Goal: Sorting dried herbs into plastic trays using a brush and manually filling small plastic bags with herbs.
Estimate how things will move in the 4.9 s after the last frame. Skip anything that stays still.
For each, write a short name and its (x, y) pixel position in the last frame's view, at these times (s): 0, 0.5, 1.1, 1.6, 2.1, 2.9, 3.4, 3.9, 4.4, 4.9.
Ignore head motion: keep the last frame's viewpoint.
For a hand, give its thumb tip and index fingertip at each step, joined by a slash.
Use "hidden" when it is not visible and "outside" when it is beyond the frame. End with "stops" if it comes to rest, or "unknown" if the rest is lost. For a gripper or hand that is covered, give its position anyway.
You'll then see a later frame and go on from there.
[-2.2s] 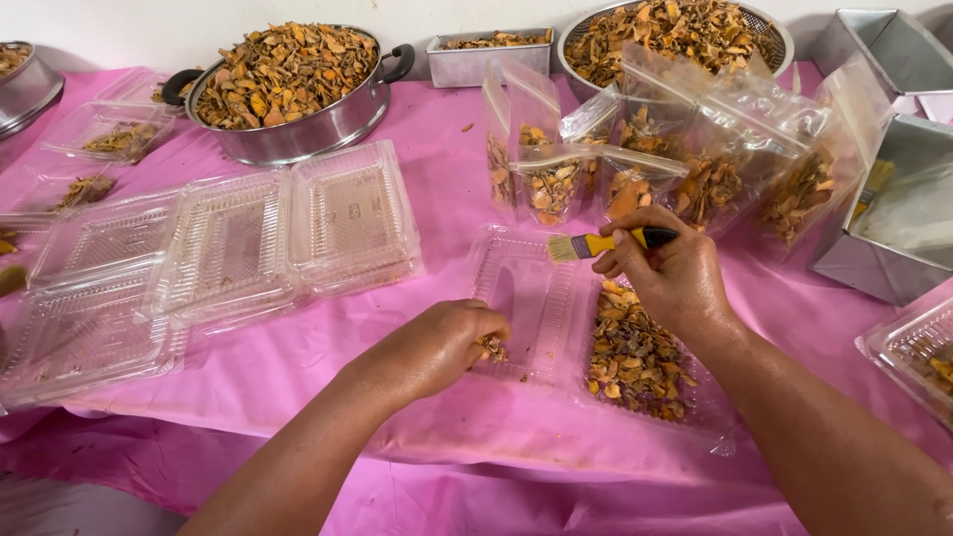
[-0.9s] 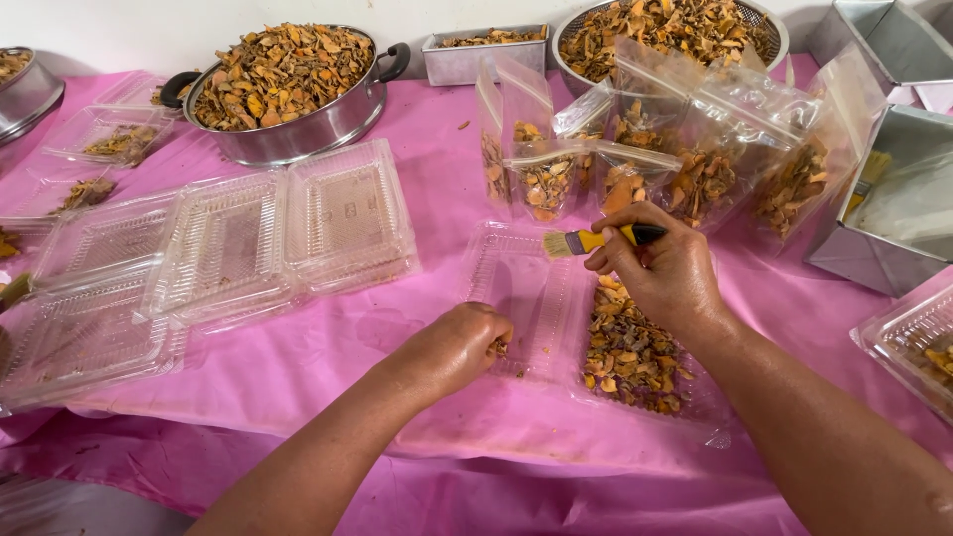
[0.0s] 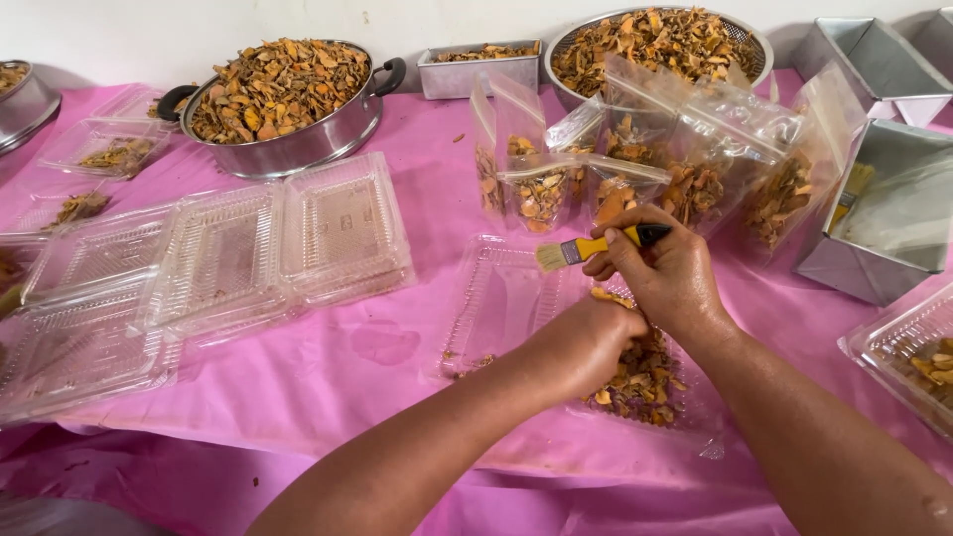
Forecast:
left hand: (626, 355)/(640, 357) (549, 344)/(588, 338) (491, 373)/(482, 376) (494, 365)/(509, 381) (451, 375)/(468, 373) (456, 364)/(474, 371) (467, 370)/(463, 376) (473, 369)/(466, 384) (460, 360)/(453, 377) (459, 363)/(462, 367)
right hand: (609, 233)/(603, 232) (608, 238)/(602, 235) (606, 241)/(599, 239) (604, 240)/(598, 239) (597, 243)/(588, 240) (593, 248)/(582, 243) stops

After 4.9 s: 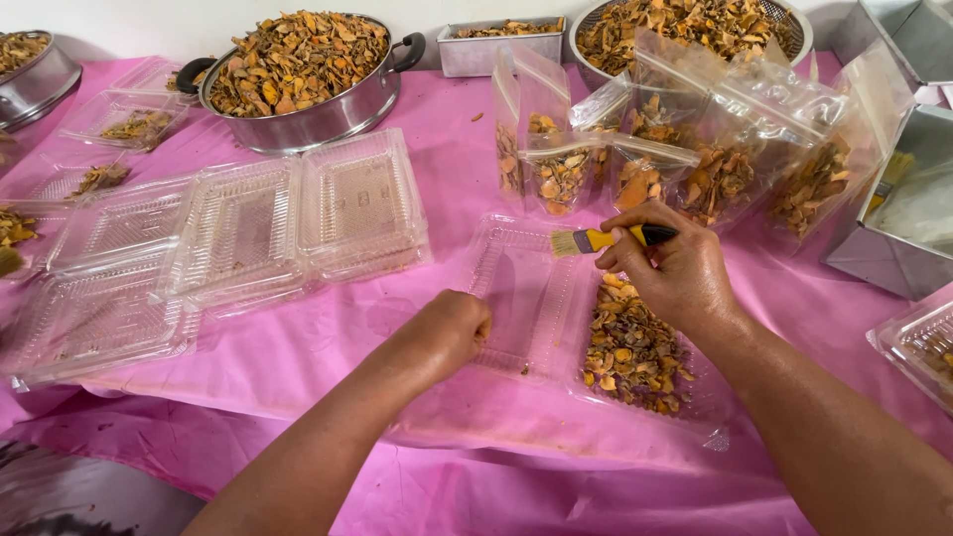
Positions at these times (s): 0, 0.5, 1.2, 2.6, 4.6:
yellow-handled brush: (600, 240) (607, 232) (613, 236) (603, 239) (472, 327)
left hand: (473, 345)/(476, 349) (579, 324)/(581, 300) (545, 342)/(564, 329) (468, 340)/(465, 345) unknown
right hand: (614, 231)/(603, 227) (628, 222)/(619, 218) (626, 228)/(621, 221) (614, 232)/(605, 224) (543, 363)/(529, 272)

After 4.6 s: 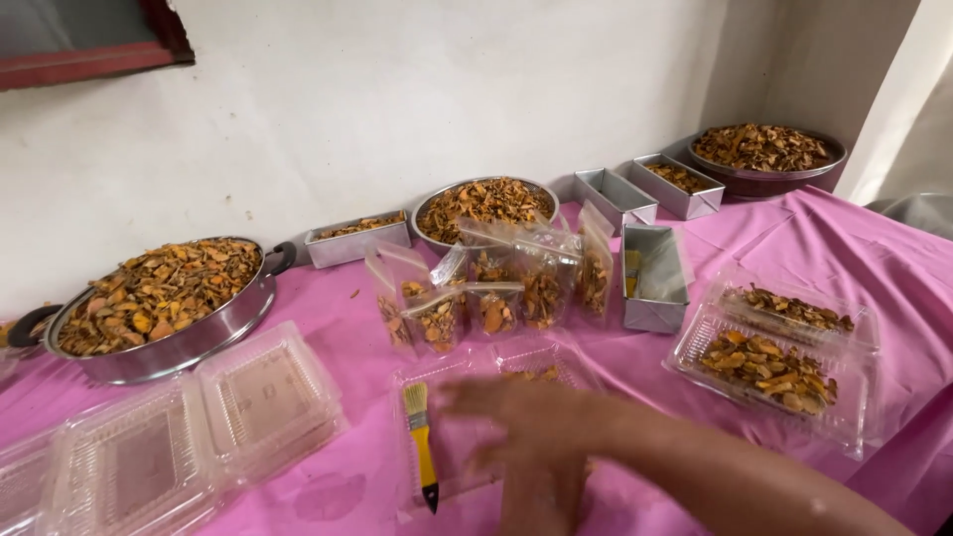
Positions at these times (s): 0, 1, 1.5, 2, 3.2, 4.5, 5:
small clear zip bag: (661, 271) (704, 223) (519, 518) outside outside hidden outside
right hand: (468, 463)/(435, 400) (760, 264)/(758, 266) (639, 522)/(644, 527) outside outside unknown

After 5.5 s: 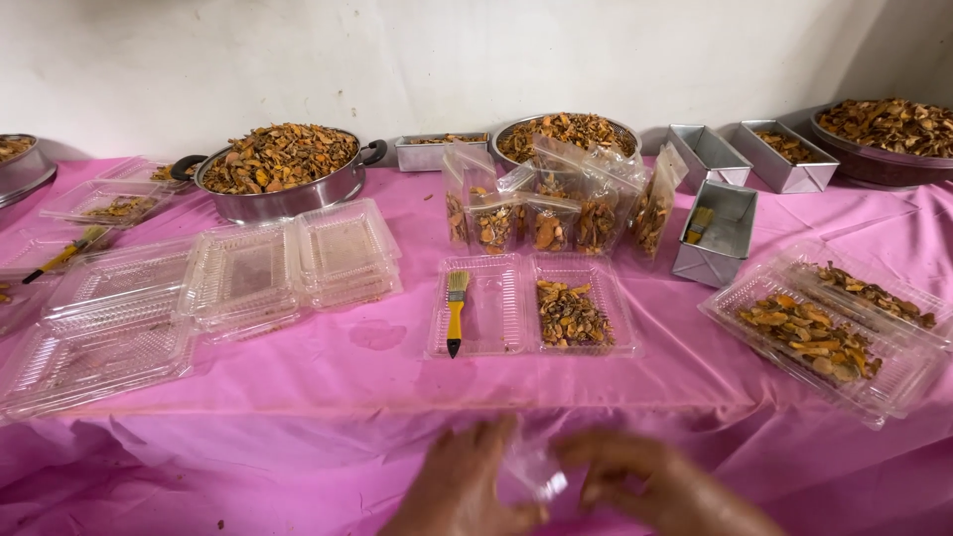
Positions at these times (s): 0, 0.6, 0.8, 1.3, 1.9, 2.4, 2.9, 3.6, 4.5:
small clear zip bag: (530, 469) (519, 287) (526, 281) (541, 275) (554, 273) (508, 245) (515, 279) (549, 273) (556, 272)
left hand: (537, 518)/(521, 426) (528, 325)/(519, 239) (528, 316)/(525, 233) (534, 294)/(536, 238) (565, 305)/(544, 244) (535, 281)/(500, 208) (519, 302)/(517, 245) (541, 292)/(536, 241) (578, 296)/(542, 228)
right hand: (580, 494)/(559, 477) (584, 322)/(573, 308) (586, 315)/(577, 306) (556, 270)/(548, 247) (571, 258)/(557, 238) (546, 331)/(540, 297) (563, 293)/(555, 271) (549, 272)/(553, 238) (563, 227)/(552, 213)

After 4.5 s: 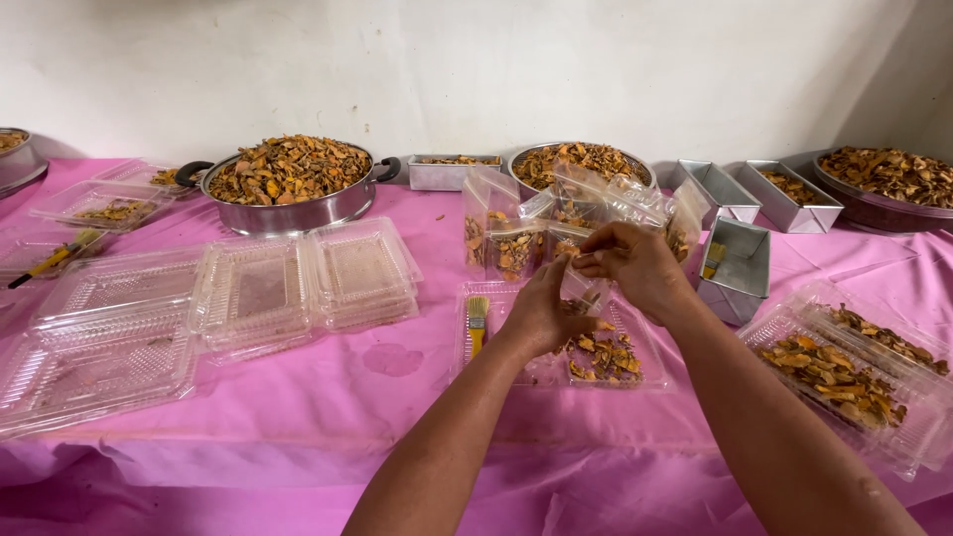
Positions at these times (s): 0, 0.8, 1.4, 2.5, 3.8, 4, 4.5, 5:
small clear zip bag: (584, 302) (584, 303) (573, 372) (558, 365) (557, 365) (534, 397) (516, 378) (539, 326)
left hand: (610, 329)/(570, 257) (604, 295)/(604, 260) (596, 346)/(635, 321) (573, 378)/(592, 347) (558, 401)/(569, 331) (576, 405)/(588, 349) (572, 402)/(535, 306) (555, 368)/(544, 279)
right hand: (591, 257)/(581, 243) (585, 280)/(598, 274) (600, 354)/(578, 358) (589, 361)/(563, 373) (585, 371)/(556, 390) (572, 393)/(550, 408) (595, 313)/(587, 302) (574, 327)/(568, 327)

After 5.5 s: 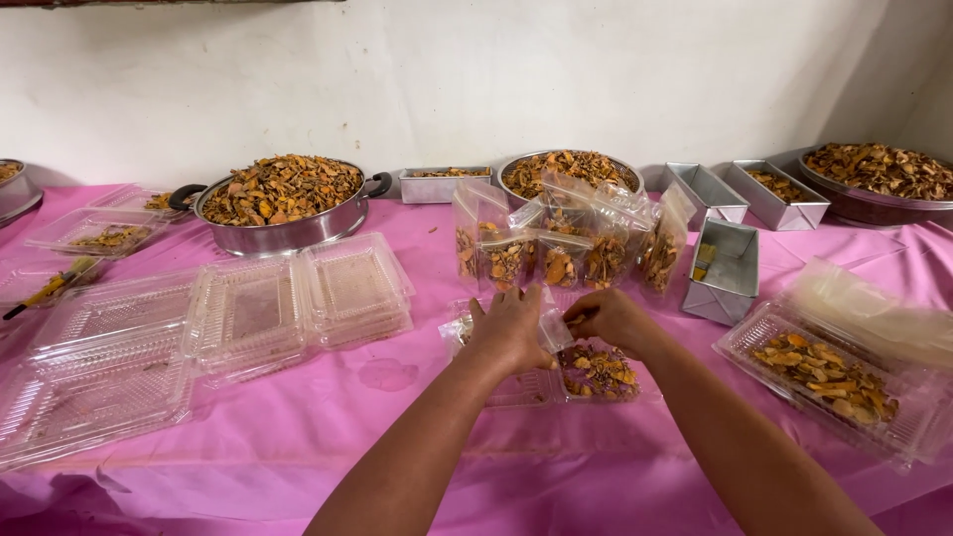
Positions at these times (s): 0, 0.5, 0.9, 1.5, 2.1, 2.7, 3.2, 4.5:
small clear zip bag: (533, 331) (516, 335) (574, 314) (502, 277) (541, 329) (562, 326) (519, 275) (544, 338)
left hand: (554, 368)/(536, 302) (573, 340)/(561, 299) (608, 345)/(571, 277) (549, 272)/(494, 227) (559, 372)/(549, 288) (580, 368)/(562, 296) (556, 271)/(513, 224) (561, 374)/(543, 294)
right hand: (577, 336)/(565, 318) (579, 323)/(565, 299) (578, 294)/(574, 284) (620, 375)/(584, 345) (609, 364)/(595, 357) (577, 319)/(567, 293) (597, 316)/(582, 298) (586, 385)/(572, 379)

